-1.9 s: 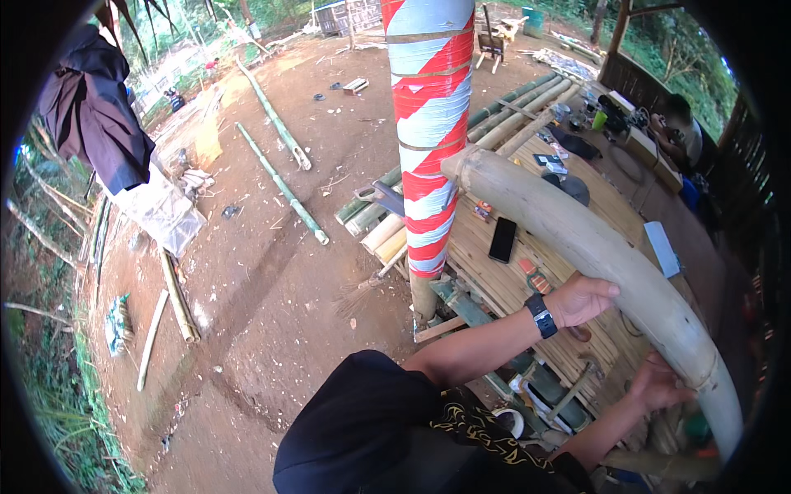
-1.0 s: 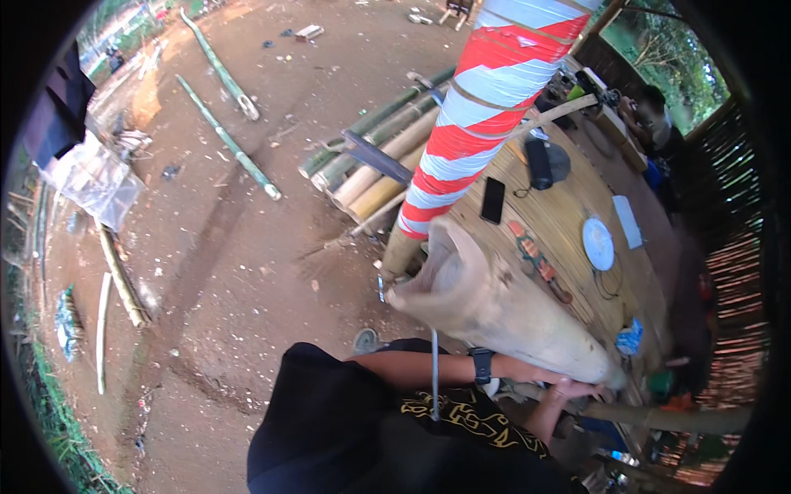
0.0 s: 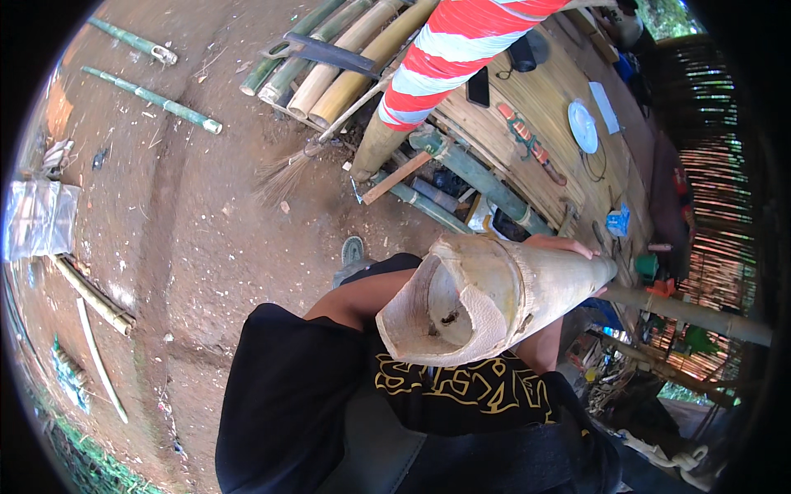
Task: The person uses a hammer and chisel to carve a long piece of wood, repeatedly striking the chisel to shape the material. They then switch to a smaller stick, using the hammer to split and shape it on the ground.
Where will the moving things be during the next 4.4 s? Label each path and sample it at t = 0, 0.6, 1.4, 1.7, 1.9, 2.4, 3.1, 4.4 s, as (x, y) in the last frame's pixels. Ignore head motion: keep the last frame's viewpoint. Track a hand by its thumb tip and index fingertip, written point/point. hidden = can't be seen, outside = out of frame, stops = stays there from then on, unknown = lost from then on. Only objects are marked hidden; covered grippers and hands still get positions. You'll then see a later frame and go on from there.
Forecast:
thick pale bamboo pole with a nail: (525, 290) (529, 216) (653, 156) (643, 176) (615, 197) (601, 180) (512, 201) (515, 422)
claw hammer: (567, 221) (567, 221) (567, 221) (567, 221) (567, 221) (567, 221) (557, 220) outside
left hand: (516, 312)/(541, 253) (565, 270)/(588, 224) (677, 203)/(677, 177) (666, 214)/(663, 185) (647, 236)/(638, 207) (607, 234)/(608, 208) (481, 244)/(484, 211) (475, 417)/(499, 409)
right hand: (595, 280)/(587, 257) (602, 287)/(599, 258) (700, 281)/(694, 252) (684, 289)/(680, 263) (645, 304)/(640, 281) (582, 252)/(569, 224) (545, 231)/(552, 236) outside

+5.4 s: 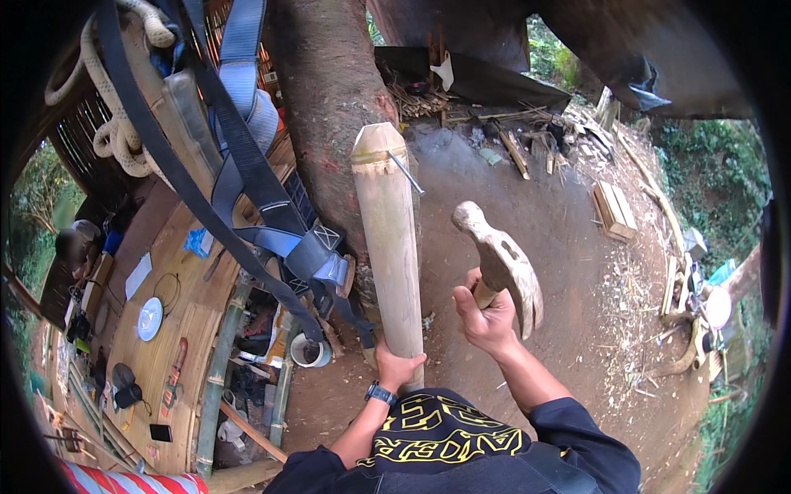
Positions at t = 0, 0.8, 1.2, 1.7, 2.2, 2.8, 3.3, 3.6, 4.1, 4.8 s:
thick pale bamboo pole with a nail: (395, 272) (401, 270) (407, 274) (405, 276) (410, 274) stops
claw hammer: (497, 269) (464, 243) (512, 321) (481, 288) (482, 295) (546, 241) (489, 184) (508, 186) (484, 184) (503, 165)
right hand: (455, 292)/(466, 293) (441, 260)/(458, 262) (457, 296)/(470, 286) (463, 279)/(470, 279) (459, 283)/(478, 287) (497, 259)/(500, 256) (512, 196)/(514, 219) (519, 209)/(518, 234) (488, 207)/(500, 230) (506, 191)/(512, 220)

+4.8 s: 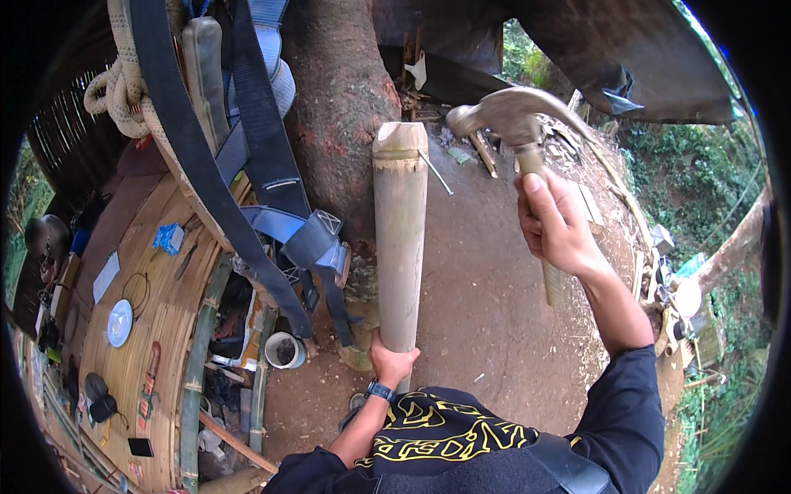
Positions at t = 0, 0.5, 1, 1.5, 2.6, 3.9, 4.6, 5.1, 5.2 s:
thick pale bamboo pole with a nail: (399, 262) (396, 265) (366, 289) outside (120, 431) (105, 378) (103, 279) (90, 264) (82, 271)
claw hammer: (528, 154) (508, 162) (556, 210) (352, 389) (188, 290) hidden (190, 288) stops
left hand: (414, 348)/(388, 332) (414, 350)/(388, 332) (411, 374)/(396, 351) (332, 472)/(297, 471) (115, 451)/(101, 441) (98, 361)/(95, 360) (75, 380)/(80, 378) (56, 354)/(62, 349) (50, 367)/(56, 359)
right hand: (529, 178)/(529, 205) (511, 179)/(513, 207) (542, 217)/(531, 242) (365, 370)/(384, 380) (207, 291)/(218, 287) (165, 267)/(152, 284) (117, 241)/(112, 249) (115, 212)/(106, 225) (109, 216)/(100, 228)

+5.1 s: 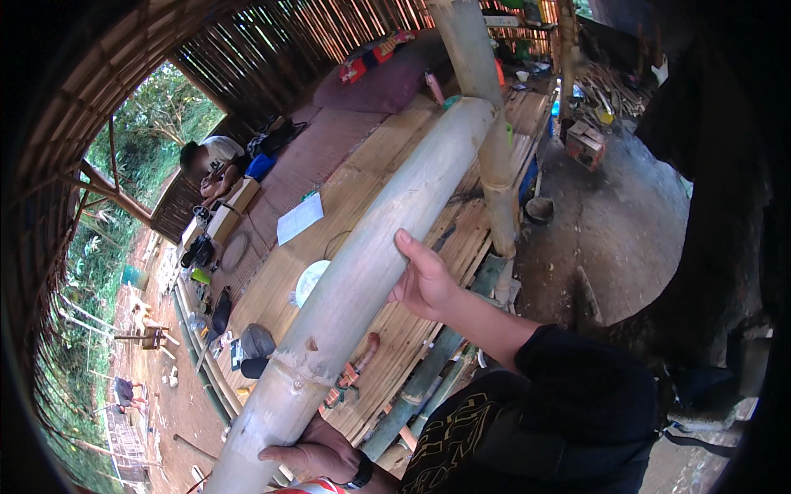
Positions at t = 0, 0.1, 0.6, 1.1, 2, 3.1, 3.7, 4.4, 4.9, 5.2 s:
thick pale bamboo pole with a nail: (336, 315) (312, 323) (259, 398) (199, 406) (278, 318) (229, 352) (241, 319) (237, 335) (228, 356) (226, 358)
left hand: (257, 458)/(249, 409) (241, 470)/(233, 417) (255, 477)/(252, 440) (159, 491)/(152, 465) (191, 489)/(190, 466) (173, 479)/(167, 445) (171, 471)/(167, 438) (175, 473)/(170, 438) (175, 464)/(171, 436) (176, 466)/(173, 436)
right hand: (404, 231)/(368, 238) (385, 232)/(350, 238) (419, 202)/(384, 188) (399, 184)/(368, 158) (369, 205)/(330, 195) (342, 184)/(308, 189) (338, 186)/(314, 191) (349, 164)/(325, 172) (356, 155)/(333, 164) (357, 153)/(333, 162)

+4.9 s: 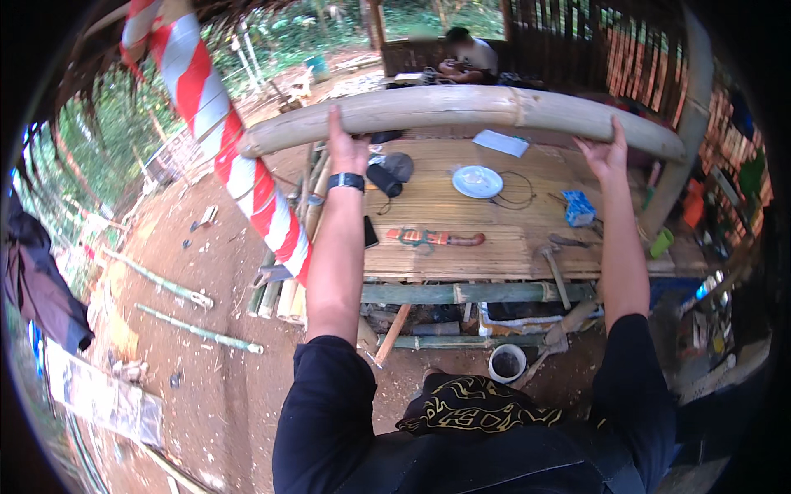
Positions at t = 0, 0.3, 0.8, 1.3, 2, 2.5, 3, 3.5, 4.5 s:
thick pale bamboo pole with a nail: (470, 106) (468, 105) (453, 112) (478, 109) (503, 110) (492, 111) (474, 114) (465, 109) (483, 109)
left hand: (332, 107)/(339, 105) (331, 108)/(340, 106) (348, 113)/(348, 115) (332, 124)/(341, 122) (322, 113)/(335, 113) stops

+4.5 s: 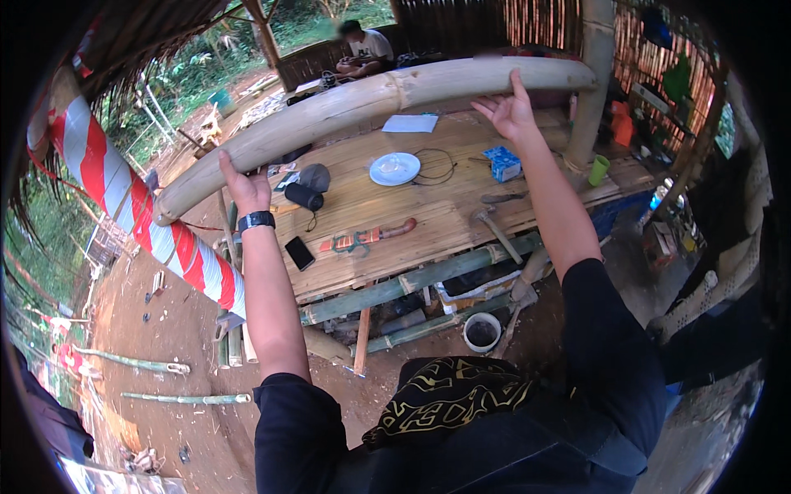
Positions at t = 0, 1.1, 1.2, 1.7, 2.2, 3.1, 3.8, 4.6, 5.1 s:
thick pale bamboo pole with a nail: (368, 98) (365, 98) (364, 99) (367, 96) (363, 102) (311, 133) (416, 151) (417, 153) (370, 147)
right hand: (516, 69)/(489, 75) (518, 69)/(491, 77) (517, 69)/(490, 77) (518, 69)/(491, 77) (497, 102)/(475, 108) unknown

